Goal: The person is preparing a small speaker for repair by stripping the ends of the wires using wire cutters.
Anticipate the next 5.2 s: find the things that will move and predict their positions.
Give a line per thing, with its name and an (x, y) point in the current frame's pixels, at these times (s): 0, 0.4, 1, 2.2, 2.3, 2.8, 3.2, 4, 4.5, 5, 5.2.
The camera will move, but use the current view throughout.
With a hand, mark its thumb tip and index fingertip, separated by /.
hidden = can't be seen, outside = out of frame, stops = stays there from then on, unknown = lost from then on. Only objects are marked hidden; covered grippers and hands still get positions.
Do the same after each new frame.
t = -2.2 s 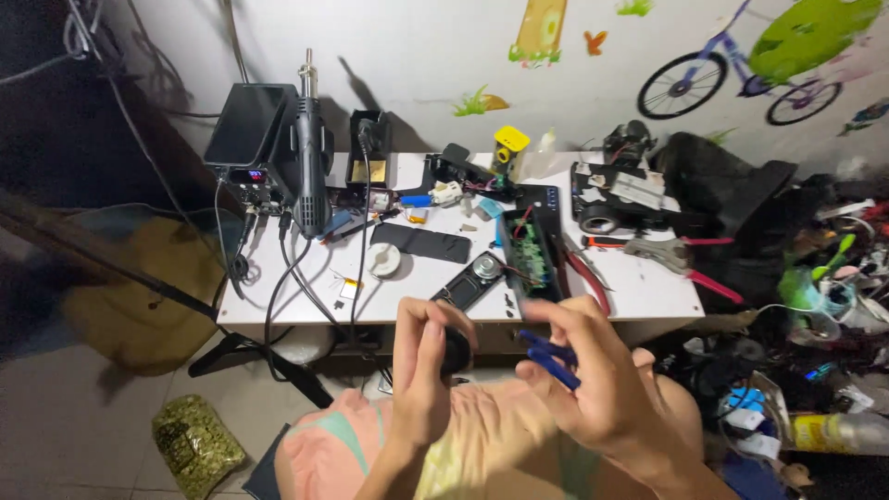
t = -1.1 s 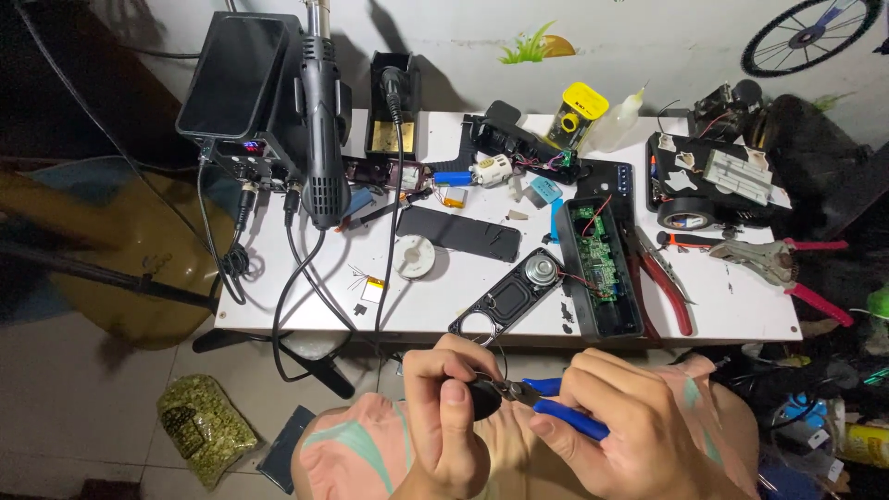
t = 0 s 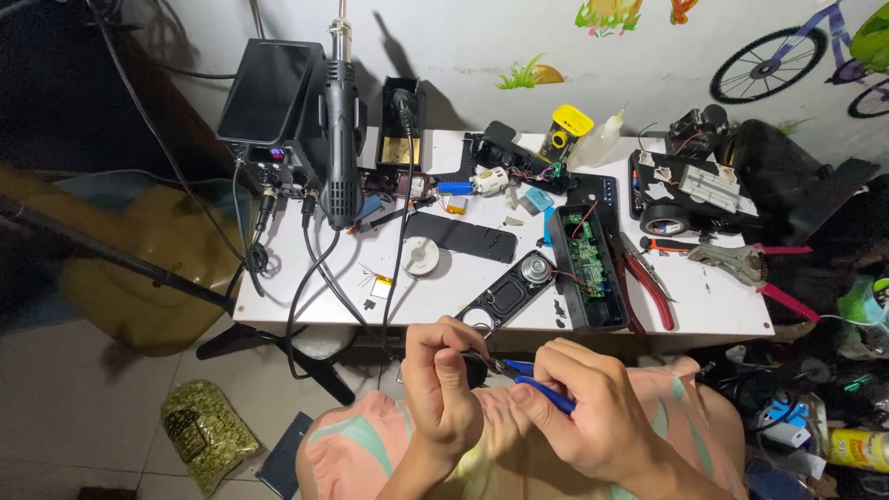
small round black speaker driver: (474, 369) (472, 363) (477, 366) (468, 315) (469, 308) (465, 319) (462, 337) (454, 388) (436, 373) stops
blue-handled wire cutters: (533, 378) (529, 375) (511, 376) (506, 353) (501, 347) (501, 364) (498, 346) (495, 408) (490, 387) stops
left hand: (450, 349)/(462, 349) (453, 342)/(463, 344) (454, 335)/(469, 340) (450, 271)/(464, 291) (455, 267)/(469, 287) (446, 275)/(461, 291) (442, 306)/(453, 308) (421, 361)/(444, 365) (410, 349)/(430, 351) stops
right hand: (516, 387)/(551, 404) (516, 384)/(542, 389) (519, 382)/(510, 400) (505, 325)/(498, 364) (504, 320)/(496, 357) (507, 335)/(491, 374) (484, 363)/(507, 342) (502, 420)/(522, 449) (481, 394)/(506, 411) (471, 388)/(510, 401) (476, 387)/(475, 389)

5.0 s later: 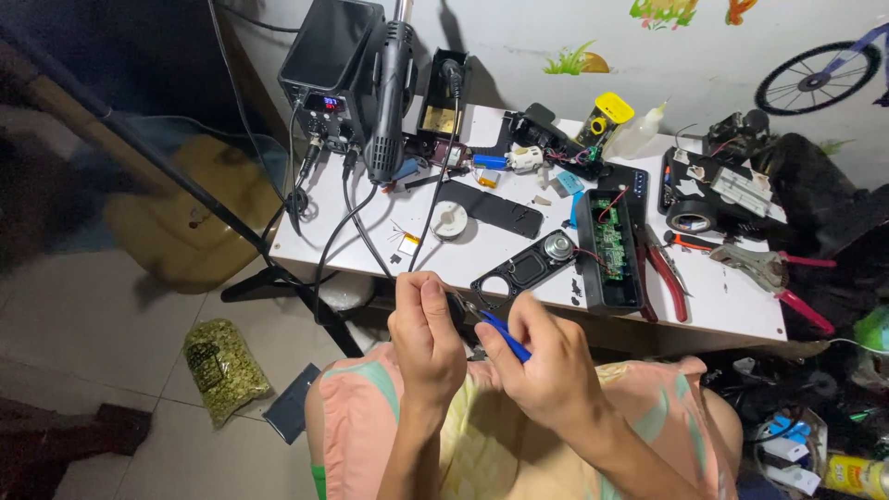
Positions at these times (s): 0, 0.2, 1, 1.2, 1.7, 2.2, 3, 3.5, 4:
small round black speaker driver: (454, 311) (456, 312) (457, 297) (471, 292) (465, 304) (472, 307) (550, 337) (707, 252) (689, 214)
blue-handled wire cutters: (500, 331) (501, 331) (480, 309) (497, 315) (492, 330) (500, 340) (662, 309) (760, 290) (782, 278)
left hand: (431, 286)/(447, 292) (434, 284)/(451, 292) (435, 259)/(451, 276) (453, 257)/(458, 270) (449, 260)/(464, 281) (461, 266)/(472, 285) (542, 295)/(556, 306) (751, 258)/(730, 258) (719, 223)/(710, 223)
right hand: (485, 332)/(519, 347) (489, 333)/(487, 337) (490, 307)/(486, 345) (485, 308)/(496, 328) (498, 304)/(488, 346) (509, 314)/(493, 358) (664, 345)/(654, 334) (729, 280)/(767, 303) (756, 272)/(785, 295)

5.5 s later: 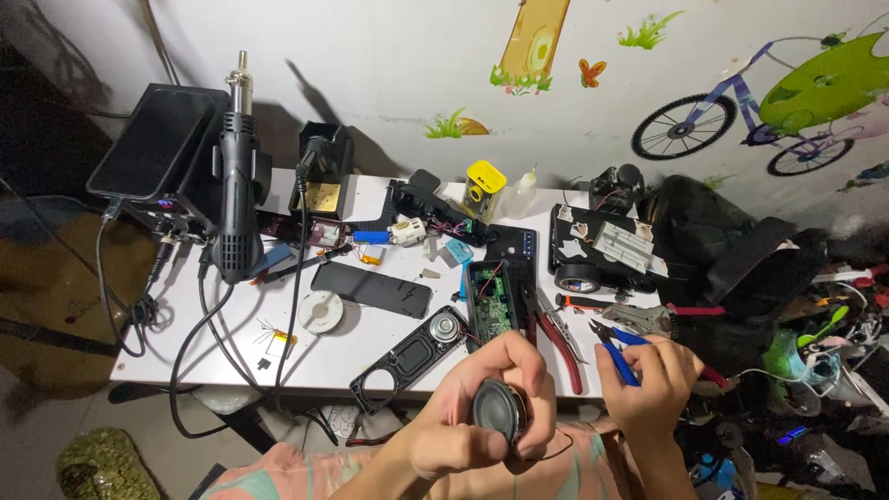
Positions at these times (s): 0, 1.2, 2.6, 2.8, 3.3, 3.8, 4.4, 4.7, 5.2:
small round black speaker driver: (499, 411) (490, 401) (500, 411) (502, 423) (504, 443) (506, 463) (502, 476) (497, 486) outside
left hand: (499, 443)/(532, 386) (469, 425)/(524, 363) (470, 379)/(543, 405) (466, 404)/(545, 406) (475, 457)/(546, 424) (482, 485)/(550, 434) (471, 486)/(549, 454) (468, 498)/(551, 465) outside/(555, 490)
right hand: (605, 347)/(623, 369) (602, 346)/(624, 367) (595, 348)/(616, 360) (596, 350)/(612, 352) (532, 454)/(534, 462) (524, 486)/(529, 486) (514, 499)/(524, 480) outside/(514, 492) outside

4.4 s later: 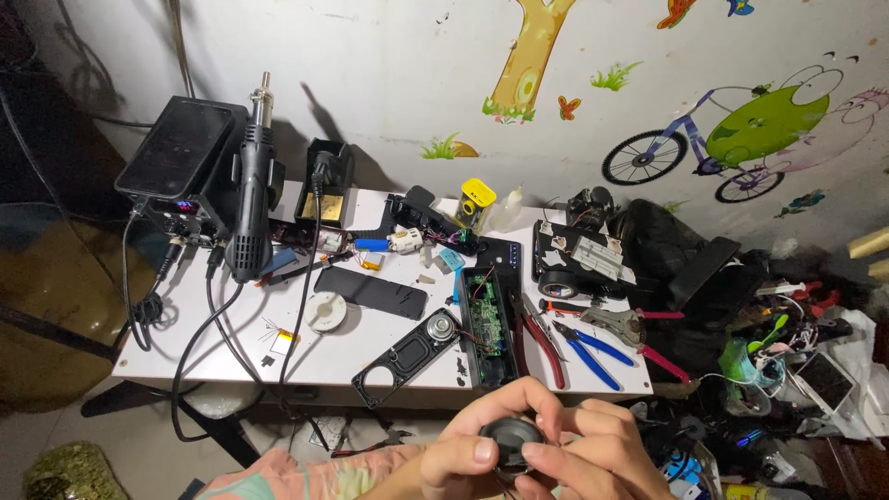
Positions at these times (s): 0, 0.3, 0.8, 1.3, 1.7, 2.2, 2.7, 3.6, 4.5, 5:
small round black speaker driver: (510, 443) (507, 450) (504, 477) (506, 482) (504, 486) (500, 492) (503, 488) (322, 342) (349, 487) outside
left hand: (485, 449)/(549, 426) (484, 457)/(552, 433) (485, 499)/(556, 454) outside/(550, 444) outside/(553, 451) outside/(553, 455) outside/(543, 451) (340, 356)/(314, 314) (329, 484)/(360, 446) (359, 497)/(392, 463)
right hand: (517, 475)/(527, 453) (508, 476)/(519, 461) outside/(521, 490) outside outside outside (564, 486)/(564, 486) (545, 439)/(536, 441) (547, 446)/(531, 449) (546, 445)/(533, 450)

